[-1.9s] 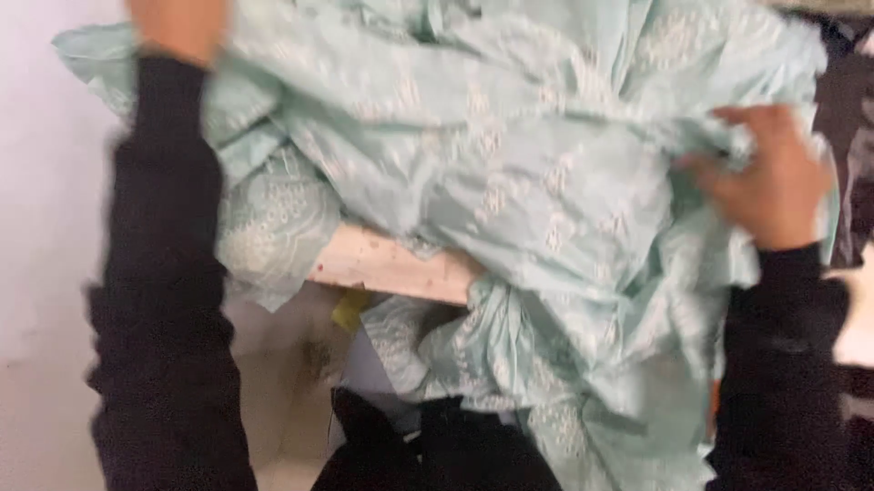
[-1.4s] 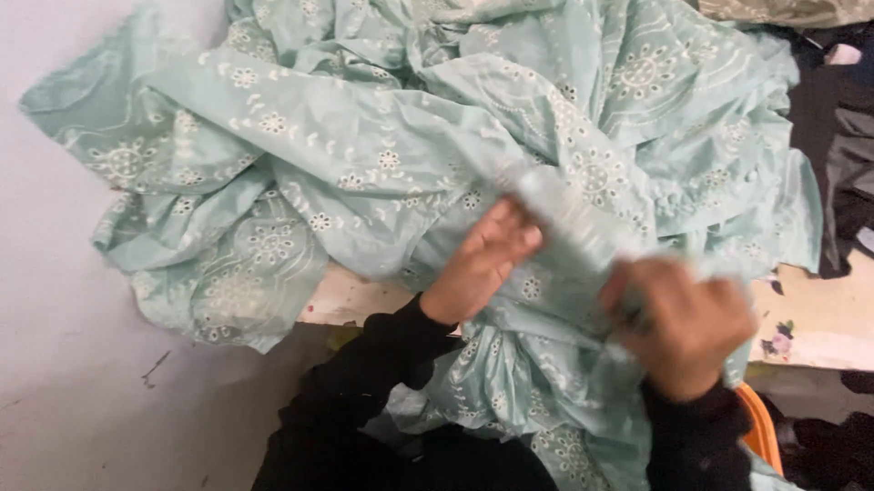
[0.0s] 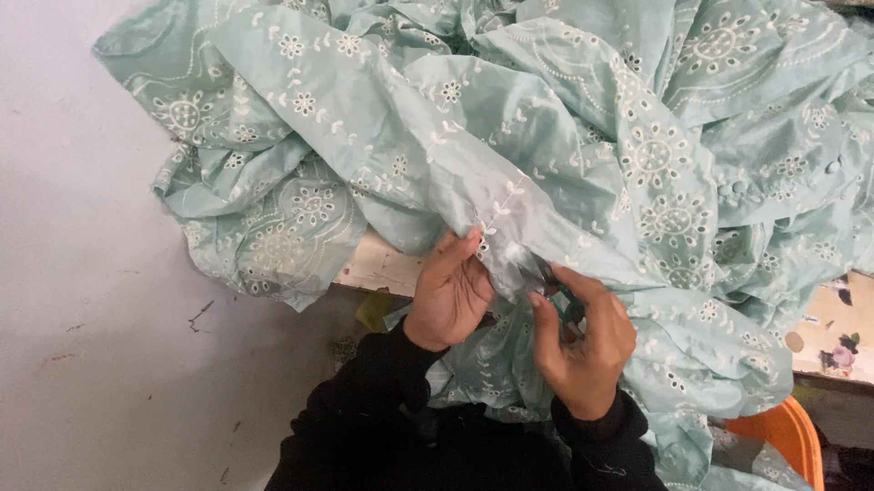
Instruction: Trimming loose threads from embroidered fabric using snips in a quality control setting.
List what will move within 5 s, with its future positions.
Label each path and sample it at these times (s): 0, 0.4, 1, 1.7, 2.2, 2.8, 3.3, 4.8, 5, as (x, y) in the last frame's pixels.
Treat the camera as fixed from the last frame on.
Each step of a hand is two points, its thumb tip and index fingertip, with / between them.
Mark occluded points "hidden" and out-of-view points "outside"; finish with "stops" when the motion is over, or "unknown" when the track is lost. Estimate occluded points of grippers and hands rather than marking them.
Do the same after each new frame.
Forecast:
mint green embroidered garment: (519, 232) (518, 231) (476, 199) (478, 207) (482, 210) (465, 258) (567, 252) (580, 261) (581, 260)
thread snips with teal handle: (557, 289) (539, 282) (512, 237) (512, 257) (487, 259) (641, 347) hidden (722, 257) (650, 282)
left hand: (474, 237)/(485, 202) (444, 229)/(487, 201) (485, 260)/(498, 250) (445, 234)/(489, 245) (450, 239)/(472, 261) (371, 186)/(353, 217) (454, 137)/(453, 106) (541, 245)/(496, 211) (549, 248)/(507, 212)
right hand: (540, 290)/(557, 273) (528, 284)/(538, 270) (499, 245)/(505, 222) (501, 261)/(508, 241) (492, 262)/(499, 248) (619, 349)/(635, 304) (683, 202)/(685, 203) (676, 237)/(717, 219) (623, 272)/(631, 262)

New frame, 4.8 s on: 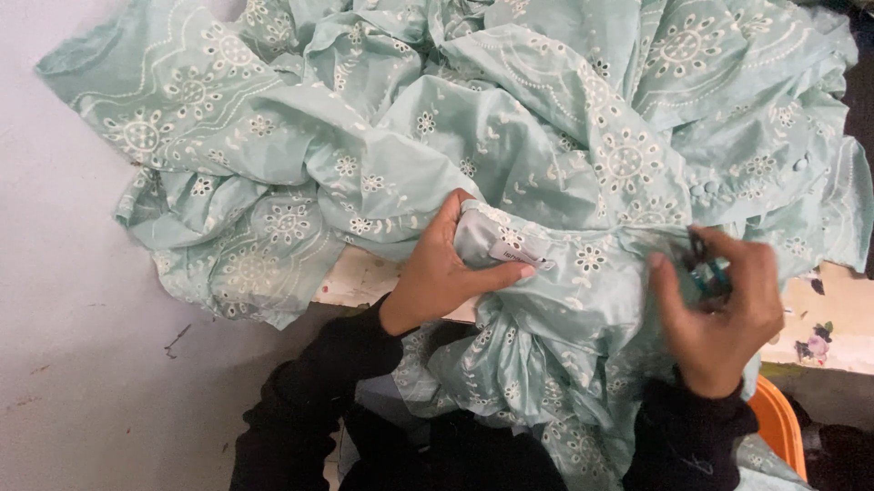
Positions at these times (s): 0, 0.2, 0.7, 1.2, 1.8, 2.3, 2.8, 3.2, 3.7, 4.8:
mint green embroidered garment: (567, 280) (567, 283) (557, 300) (554, 305) (553, 251) (551, 253) (462, 255) (471, 265) (504, 270) (497, 206)
thread snips with teal handle: (707, 269) (637, 298) (587, 288) (585, 286) (538, 290) (536, 293) (632, 275) (614, 179) (637, 194) (566, 77)
left hand: (526, 269)/(479, 234) (534, 271)/(491, 234) (541, 281)/(499, 242) (538, 292)/(501, 235) (534, 298)/(507, 255) (533, 305)/(508, 256) (194, 100)/(163, 108) (274, 115)/(223, 64) (465, 187)/(477, 176) (295, 161)/(254, 120)
right hand: (661, 249)/(700, 230) (610, 289)/(618, 277) (574, 280)/(588, 287) (574, 280)/(589, 288) (556, 286)/(551, 276) (552, 291)/(549, 277) (617, 267)/(632, 230) (571, 175)/(573, 192) (597, 176)/(627, 217) (566, 85)/(577, 74)

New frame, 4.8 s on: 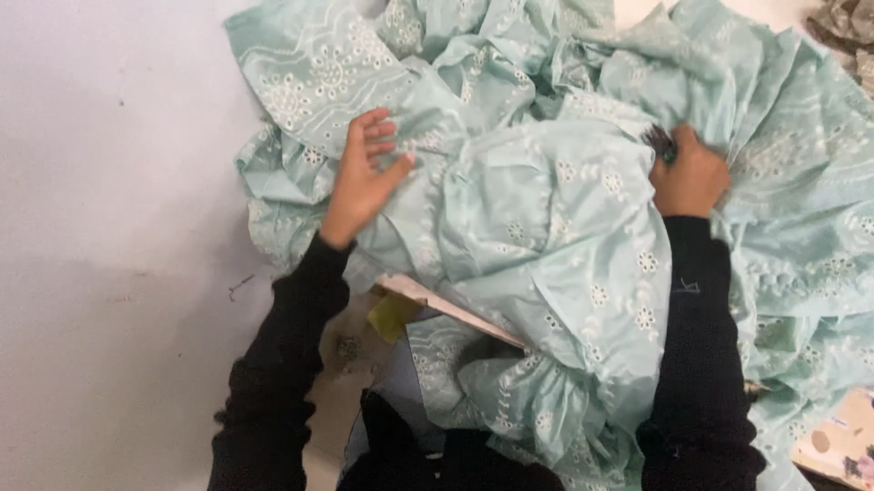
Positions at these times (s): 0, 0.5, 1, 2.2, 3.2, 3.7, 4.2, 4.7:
mint green embroidered garment: (560, 245) (573, 262) (576, 264) (581, 284) (565, 242) (563, 238) (559, 240) (555, 239)
thread snips with teal handle: (661, 143) (673, 154) (677, 156) (623, 247) (547, 302) (521, 276) (517, 281) (512, 289)
left hand: (411, 157)/(386, 114) (492, 278)/(485, 276) (508, 281)/(518, 276) (533, 306)/(523, 278) (501, 270)/(503, 273) (495, 261)/(478, 261) (494, 263)/(476, 262) (485, 262)/(469, 260)
right hand: (659, 151)/(673, 143) (673, 145)/(682, 149) (672, 156)/(683, 147) (582, 246)/(582, 238) (535, 308)/(563, 291) (520, 277)/(544, 279) (517, 277)/(543, 291) (507, 286)/(532, 294)

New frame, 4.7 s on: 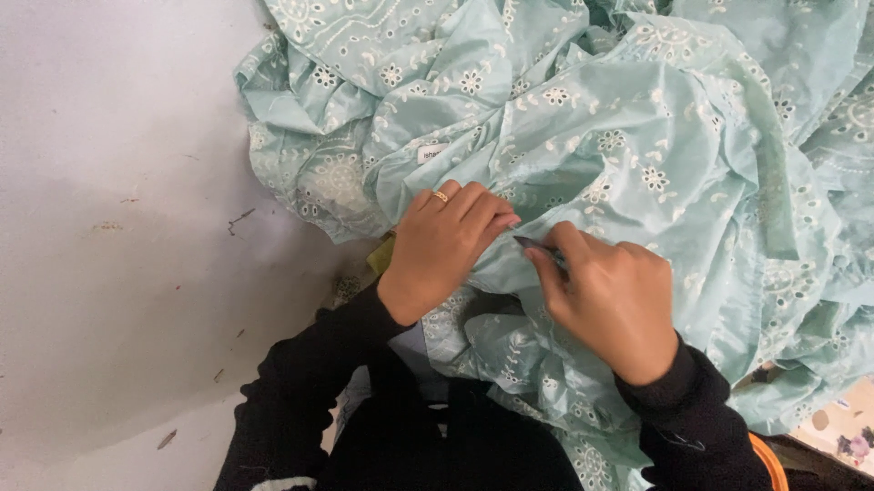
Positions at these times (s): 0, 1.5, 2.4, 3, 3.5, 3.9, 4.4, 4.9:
mint green embroidered garment: (601, 198) (597, 199) (596, 201) (596, 212) (596, 213) (594, 207) (604, 236) (612, 238)
thread snips with teal handle: (541, 250) (527, 250) (547, 266) (633, 298) (551, 280) (572, 285) (551, 349) (587, 347)
left hand: (516, 218)/(497, 214) (479, 255)/(485, 223) (494, 259)/(476, 183) (493, 262)/(509, 239) (494, 267)/(472, 188) (514, 288)/(490, 197) (538, 309)/(537, 322) (548, 307)/(531, 309)
right hand: (536, 246)/(563, 257) (519, 256)/(547, 246) (541, 271)/(523, 251) (583, 297)/(591, 272) (549, 286)/(550, 261) (557, 271)/(548, 262) (575, 301)/(579, 332) (568, 310)/(565, 288)

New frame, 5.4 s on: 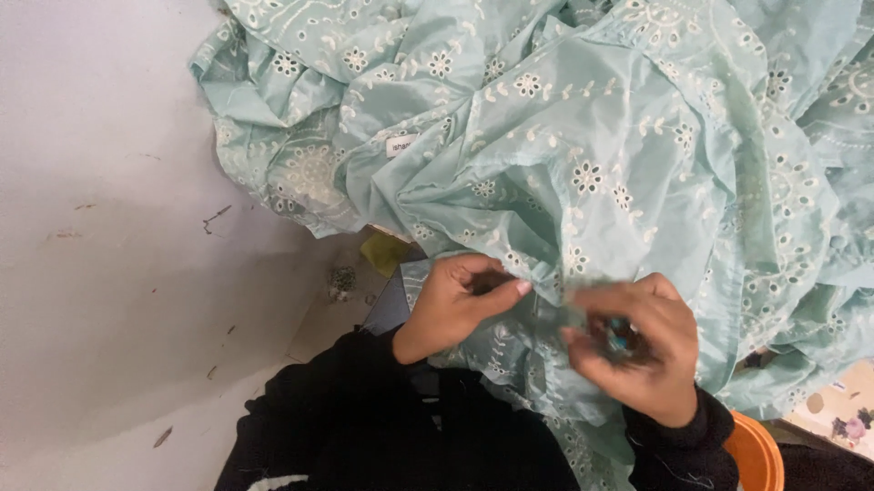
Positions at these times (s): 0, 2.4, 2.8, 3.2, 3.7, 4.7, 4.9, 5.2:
mint green embroidered garment: (594, 232) (662, 182) (664, 179) (644, 198) (662, 226) (656, 208) (647, 215) (690, 204)
thread snips with teal handle: (619, 337) hidden outside (690, 139) (680, 146) (706, 151) (704, 200) (593, 230)
left hand: (526, 285)/(507, 309) (432, 23)/(460, 12) (462, 6)/(490, 8) outside (646, 226)/(659, 196) (562, 209)/(555, 184) (562, 201)/(552, 162) (552, 174)/(518, 160)

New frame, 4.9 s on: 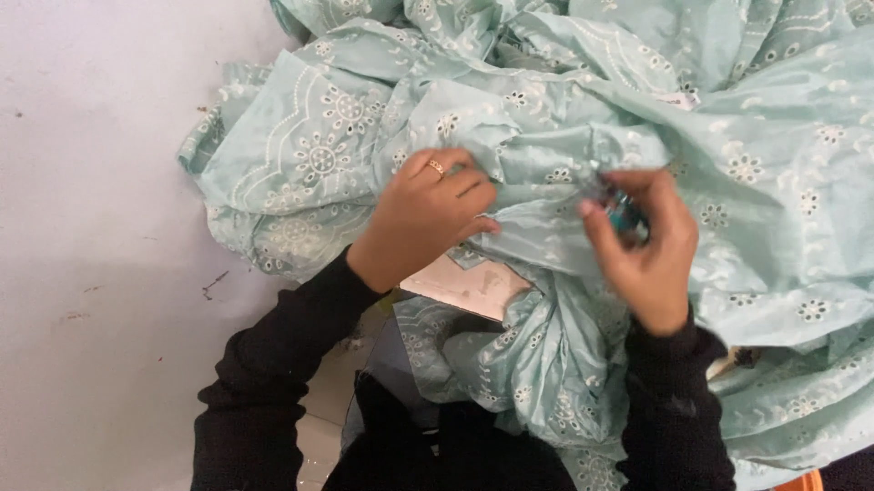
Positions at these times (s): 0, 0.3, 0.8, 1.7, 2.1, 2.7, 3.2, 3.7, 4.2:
mint green embroidered garment: (574, 232) (594, 218) (581, 223) (604, 224) (587, 226) (578, 226) (582, 236) (578, 232) (577, 230)
thread snips with teal handle: (619, 211) (526, 252) (490, 232) (555, 272) (542, 292) (546, 299) (531, 305) (549, 290) (503, 278)
left hand: (498, 230)/(480, 197) (474, 208)/(443, 201) (473, 216)/(443, 205) (490, 257)/(480, 236) (470, 257)/(456, 195) (465, 272)/(434, 187) (467, 278)/(428, 183) (452, 259)/(423, 174) (459, 267)/(430, 182)
right hand: (575, 202)/(599, 179) (498, 256)/(527, 241) (480, 233)/(501, 244) (510, 263)/(513, 257) (504, 266)/(500, 260) (505, 275)/(504, 272) (496, 276)/(503, 275) (525, 293)/(542, 276) (504, 273)/(507, 267)

